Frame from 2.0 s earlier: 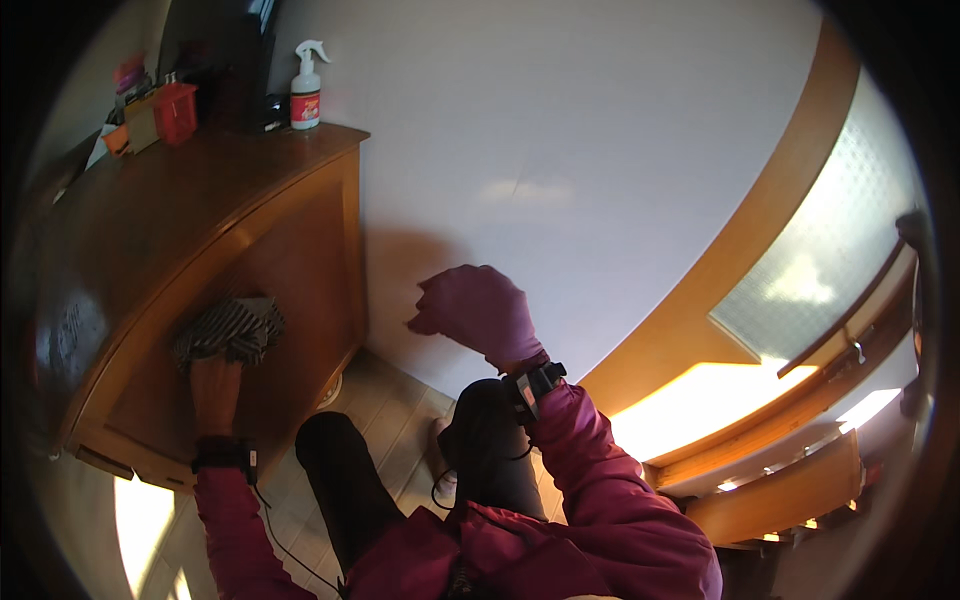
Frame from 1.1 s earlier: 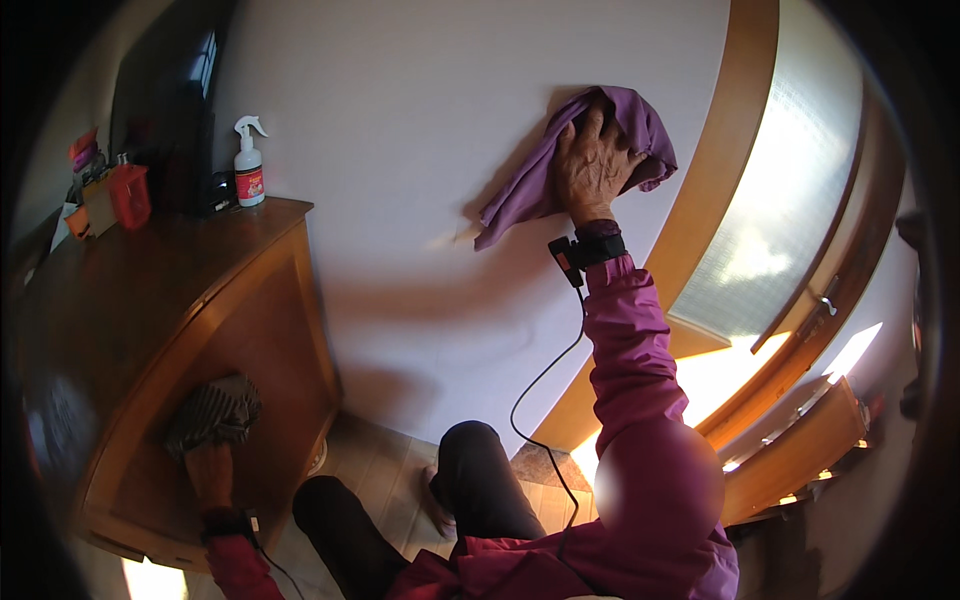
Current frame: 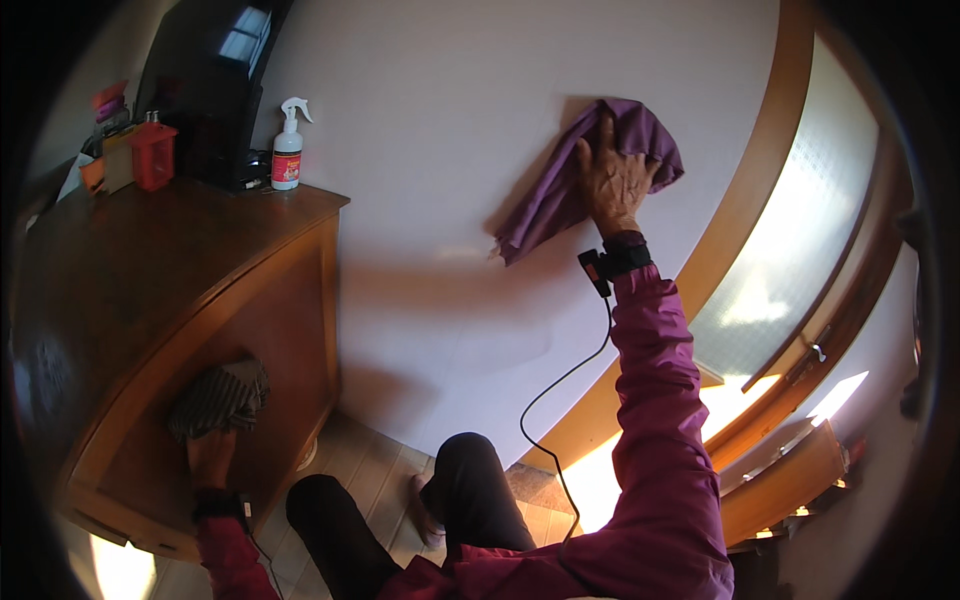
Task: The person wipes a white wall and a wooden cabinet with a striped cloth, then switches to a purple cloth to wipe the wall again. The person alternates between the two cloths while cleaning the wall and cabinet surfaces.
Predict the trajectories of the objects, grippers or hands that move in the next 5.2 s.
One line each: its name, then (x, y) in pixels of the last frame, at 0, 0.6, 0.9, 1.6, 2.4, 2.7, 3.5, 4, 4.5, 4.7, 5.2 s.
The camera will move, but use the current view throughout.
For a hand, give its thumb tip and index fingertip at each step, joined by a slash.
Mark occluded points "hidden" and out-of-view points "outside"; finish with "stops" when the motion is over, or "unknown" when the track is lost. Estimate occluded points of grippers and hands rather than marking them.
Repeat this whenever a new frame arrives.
purple cloth: (588, 168) (545, 107) (480, 92) (380, 141) (348, 194) (377, 213) (364, 289) (367, 298) (381, 306) (371, 334) (542, 154)
striped cloth: (221, 397) (229, 416) (239, 425) (239, 436) (232, 434) (232, 429) (228, 436) (226, 428) (225, 429) (225, 430) (228, 442)
left hand: (224, 426)/(217, 410) (237, 439)/(232, 422) (243, 462)/(242, 444) (248, 476)/(237, 451) (235, 478)/(228, 458) (230, 455)/(230, 435) (229, 483)/(234, 466) (224, 465)/(229, 444) (224, 458)/(224, 439) (225, 459)/(228, 443) (230, 474)/(228, 460)
right hand: (580, 142)/(605, 112) (528, 72)/(556, 47) (458, 61)/(476, 30) (347, 135)/(361, 113) (339, 195)/(329, 191) (380, 228)/(364, 210) (369, 308)/(360, 300) (379, 256)/(361, 254) (392, 269)/(377, 281) (390, 333)/(384, 330) (524, 175)/(539, 169)

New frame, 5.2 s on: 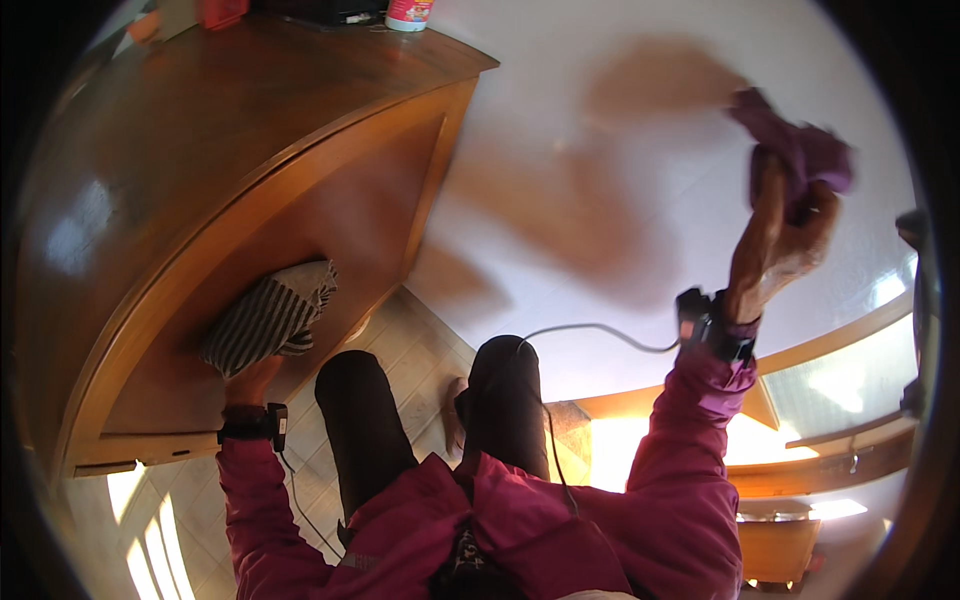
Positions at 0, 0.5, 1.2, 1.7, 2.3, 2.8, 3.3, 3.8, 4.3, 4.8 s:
purple cloth: (792, 150) (628, 78) (768, 182) (763, 273) (681, 320) (745, 331) (617, 317) (646, 211) (531, 297) (506, 300)
striped cloth: (271, 316) (260, 314) (261, 298) (374, 383) (358, 400) (360, 402) (363, 406) stops
left hand: (267, 354)/(268, 335) (263, 339)/(256, 335) (253, 328)/(249, 320) (331, 359)/(331, 336) (328, 368)/(335, 353) (329, 371)/(338, 356) (333, 374)/(343, 357) (335, 379)/(345, 362) (333, 392)/(337, 372) (342, 404)/(338, 377)
right hand: (763, 160)/(778, 161) (608, 114)/(614, 90) (748, 205)/(762, 179) (728, 274)/(739, 254) (663, 341)/(670, 325) (722, 328)/(732, 320) (610, 327)/(611, 321) (626, 230)/(627, 202) (531, 301)/(520, 305) (520, 313)/(513, 311)

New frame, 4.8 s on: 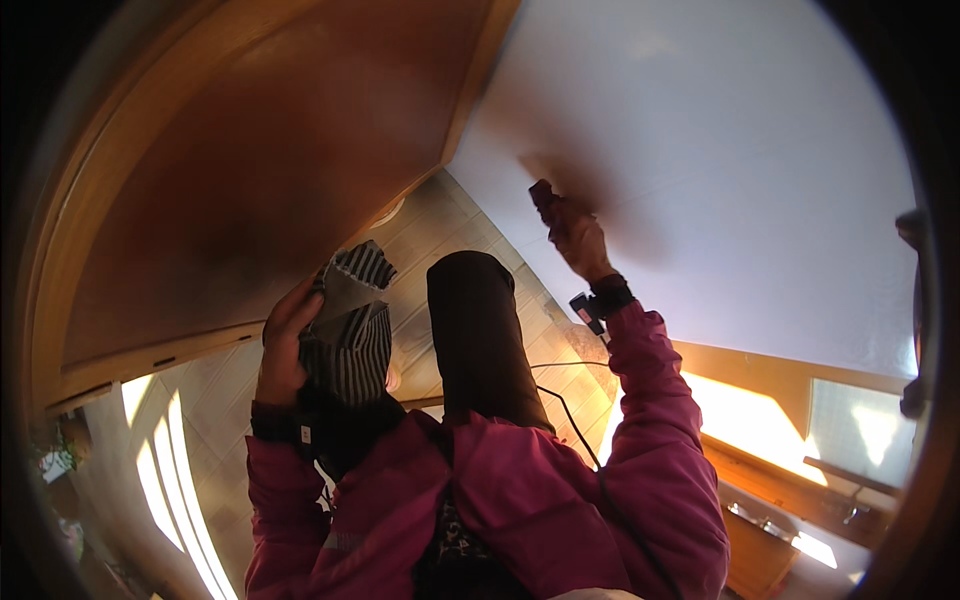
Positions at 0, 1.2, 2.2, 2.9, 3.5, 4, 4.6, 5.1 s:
purple cloth: (546, 201) (547, 230) (503, 166) (491, 213) (347, 314) (361, 353) hidden hidden
striped cloth: (348, 322) (316, 344) (315, 346) (310, 311) (397, 261) (361, 295) (374, 299) (417, 247)
left hand: (319, 316)/(318, 282) (271, 336)/(275, 309) (276, 331)/(288, 307) (268, 303)/(270, 270) (319, 329)/(309, 277) (254, 314)/(263, 302) (379, 332)/(373, 310) (349, 331)/(378, 342)
right hand: (561, 219)/(553, 215) (550, 231)/(545, 229) (515, 178)/(506, 169) (504, 181)/(482, 167) (409, 282)/(394, 240) (410, 309)/(387, 273) (386, 320)/(368, 279) (446, 272)/(412, 243)

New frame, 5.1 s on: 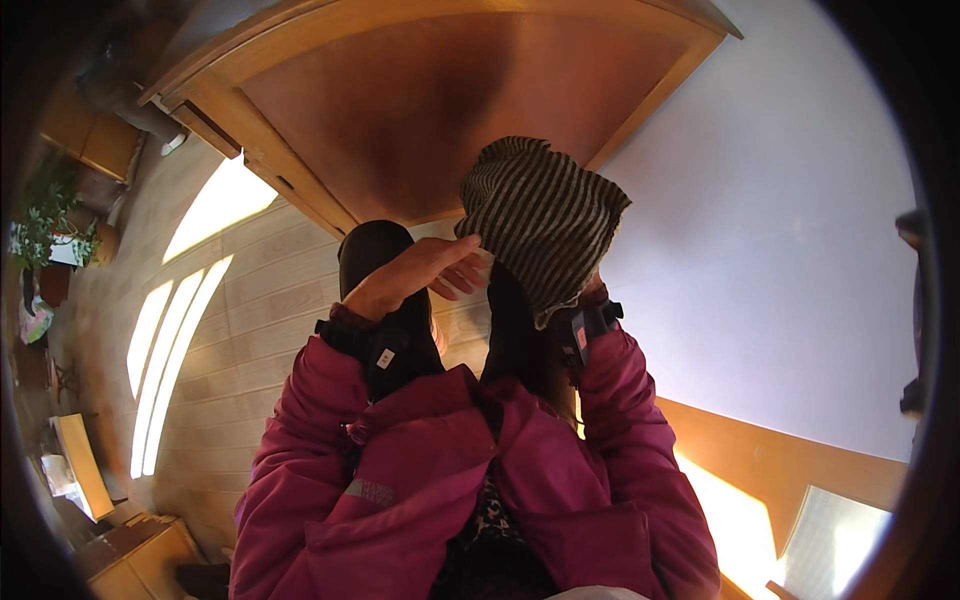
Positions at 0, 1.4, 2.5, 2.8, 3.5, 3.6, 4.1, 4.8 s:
purple cloth: hidden (439, 255) (411, 240) stops
striped cloth: (540, 222) (511, 240) (715, 79) (680, 116) (732, 173) (778, 152) (673, 184) (852, 235)
left hand: (471, 240)/(480, 270) (446, 236)/(455, 208) (405, 224)/(400, 209) (405, 229)/(398, 210) (404, 231)/(400, 210) (404, 230)/(401, 210) (404, 231)/(401, 209) (411, 226)/(406, 210)
right hand: (554, 251)/(536, 219) (524, 279)/(515, 251) (697, 71)/(731, 57) (660, 120)/(690, 96) (716, 181)/(731, 184) (758, 158)/(774, 164) (662, 202)/(664, 185) (833, 229)/(852, 222)

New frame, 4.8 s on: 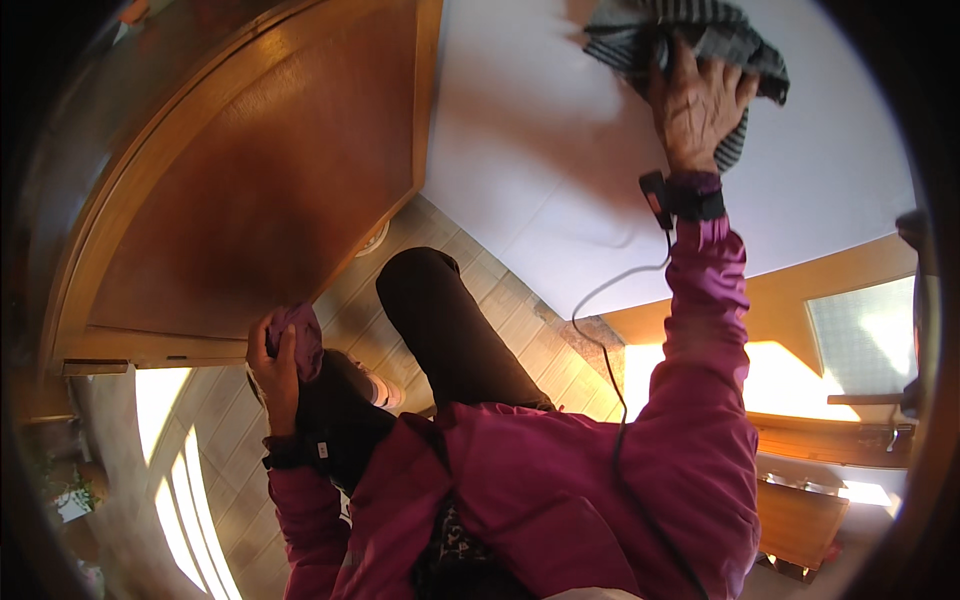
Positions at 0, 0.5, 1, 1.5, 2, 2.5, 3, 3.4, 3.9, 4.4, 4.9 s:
purple cloth: (297, 339) (300, 337) (314, 329) (316, 323) (314, 327) (309, 327) (307, 333) (303, 332) (288, 342) stops
striped cloth: (687, 52) (556, 188) (736, 127) (634, 166) (797, 207) (664, 272) (636, 301) (604, 288) (528, 252) (546, 280) (461, 199)
left hand: (286, 326)/(275, 314) (292, 325)/(281, 311) (309, 317)/(298, 299) (311, 312)/(300, 294) (308, 312)/(297, 295) (303, 312)/(292, 295) (303, 315)/(291, 300) (292, 322)/(280, 305) (275, 333)/(259, 319) stops
right hand: (663, 59)/(679, 40) (552, 214)/(550, 205) (694, 147)/(716, 132) (624, 202)/(622, 199) (767, 203)/(783, 202) (636, 284)/(649, 268) (624, 316)/(627, 300) (609, 289)/(607, 285) (536, 246)/(531, 235) (551, 272)/(540, 254) (465, 209)/(455, 194)

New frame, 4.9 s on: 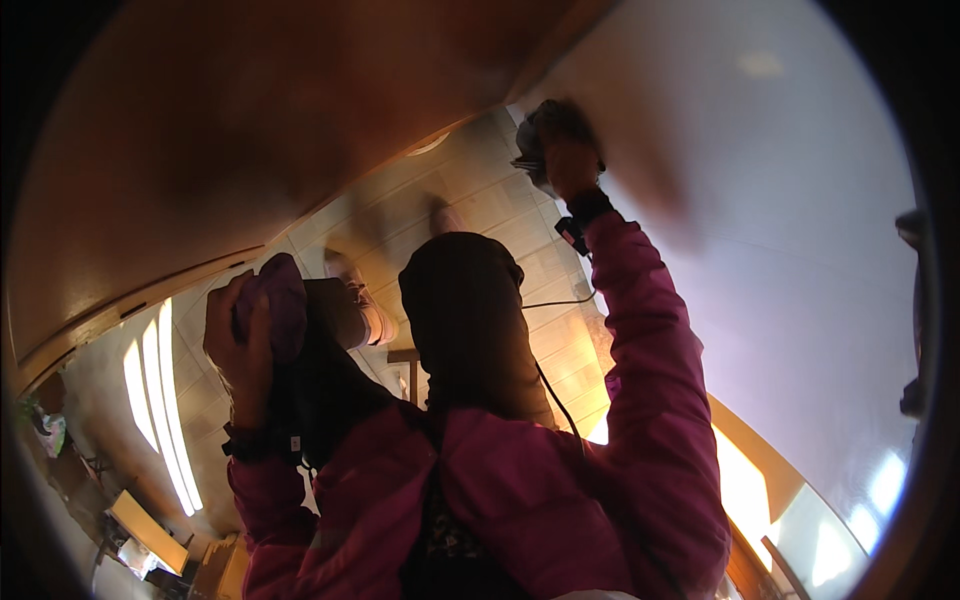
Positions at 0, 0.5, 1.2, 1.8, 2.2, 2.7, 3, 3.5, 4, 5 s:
purple cloth: (273, 304) (273, 304) (275, 302) (276, 307) (275, 308) (275, 307) (274, 305) (272, 311) (266, 321) (204, 372)
striped cloth: (552, 138) (585, 251) (531, 124) (577, 257) (630, 346) (571, 213) (559, 135) (613, 297) (568, 247) hidden
left hand: (257, 298)/(244, 274) (259, 302)/(247, 275) (257, 305)/(245, 275) (256, 305)/(242, 279) (254, 302)/(241, 274) (255, 302)/(240, 274) (255, 300)/(241, 276) (254, 304)/(240, 278) (248, 312)/(231, 293) (182, 374)/(176, 356)
right hand: (552, 151)/(547, 128) (568, 252)/(562, 233) (524, 147)/(524, 148) (572, 278)/(575, 282) (619, 329)/(619, 335) (573, 224)/(574, 208) (557, 144)/(556, 132) (604, 311)/(608, 308) (591, 243)/(587, 240) unknown

